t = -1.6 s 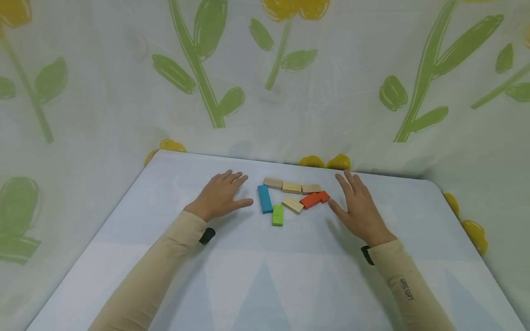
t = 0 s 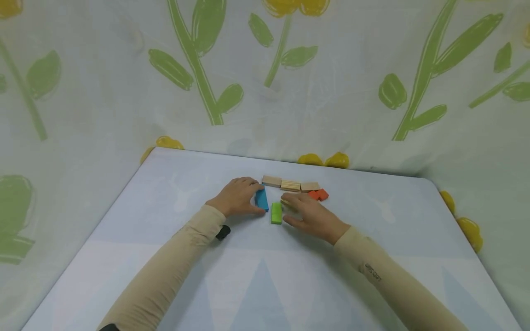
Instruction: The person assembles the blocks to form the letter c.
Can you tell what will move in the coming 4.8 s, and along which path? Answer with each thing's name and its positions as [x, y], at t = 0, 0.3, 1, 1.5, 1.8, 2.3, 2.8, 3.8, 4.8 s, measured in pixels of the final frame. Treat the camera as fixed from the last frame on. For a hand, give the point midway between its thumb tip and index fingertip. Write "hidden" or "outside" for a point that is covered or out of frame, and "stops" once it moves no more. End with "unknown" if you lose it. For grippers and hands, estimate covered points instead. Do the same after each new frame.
blue rectangular block: [262, 199] [254, 201] [237, 207] [221, 208] stops
green rectangular block: [277, 213] [275, 213] [274, 214] [262, 212] [262, 212] [261, 211] [261, 211] [249, 193] [239, 180]
left hand: [263, 200] [254, 202] [237, 210] [221, 211] stops
right hand: [282, 210] [274, 213] [271, 218] [260, 216] [259, 215] [259, 214] [259, 214] [248, 196] [235, 182]

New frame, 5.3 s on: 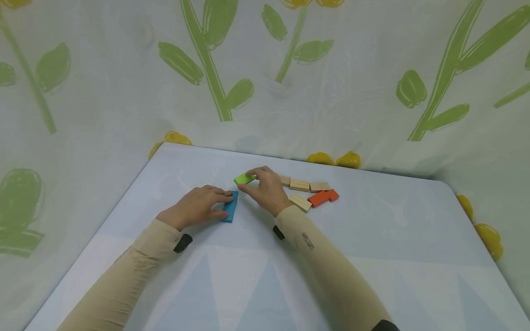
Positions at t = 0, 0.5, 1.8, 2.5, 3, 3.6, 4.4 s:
left hand: [228, 207] [228, 207] [228, 207] [227, 207] [228, 207] [228, 194] [231, 192]
right hand: [240, 181] [236, 185] [238, 188] [238, 188] [248, 184] [273, 186] [303, 194]

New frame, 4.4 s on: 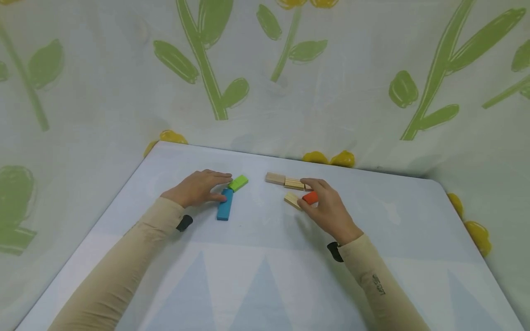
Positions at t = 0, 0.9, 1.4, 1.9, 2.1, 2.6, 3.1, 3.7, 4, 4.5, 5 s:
right hand: [297, 192] [298, 196] [296, 198] [293, 199] [290, 199] [290, 202] [289, 205] [287, 206] [286, 207] [290, 207] [291, 202]

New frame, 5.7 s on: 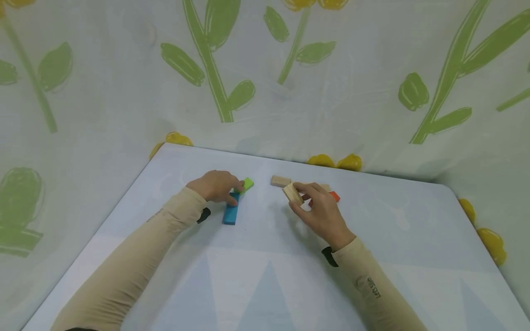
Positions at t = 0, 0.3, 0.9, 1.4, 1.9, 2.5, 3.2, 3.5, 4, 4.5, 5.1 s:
plain wooden block: [292, 194] [288, 195] [276, 195] [271, 196] [257, 203] [245, 219] [244, 228] [244, 231] [241, 236] [238, 238] [236, 236]
right hand: [290, 196] [285, 196] [272, 197] [268, 196] [253, 204] [241, 220] [240, 231] [241, 234] [242, 242] [236, 244] [234, 243]

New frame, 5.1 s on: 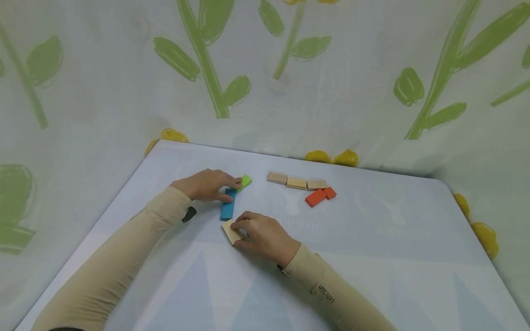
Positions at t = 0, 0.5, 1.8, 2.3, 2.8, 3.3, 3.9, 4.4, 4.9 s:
right hand: [230, 239] [230, 239] [241, 234] [258, 225] [280, 211] [287, 198] [288, 189] [283, 183] [277, 178]

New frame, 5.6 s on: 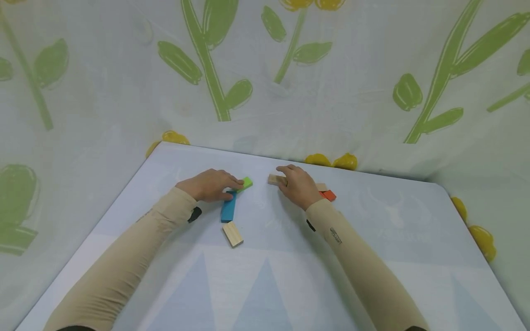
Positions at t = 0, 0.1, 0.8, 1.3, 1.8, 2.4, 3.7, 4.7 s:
plain wooden block: [277, 180] [277, 180] [275, 180] [275, 179] [272, 176] [265, 180] [259, 181] [258, 181]
right hand: [276, 177] [276, 177] [276, 179] [276, 178] [273, 176] [266, 180] [259, 180] [259, 182]

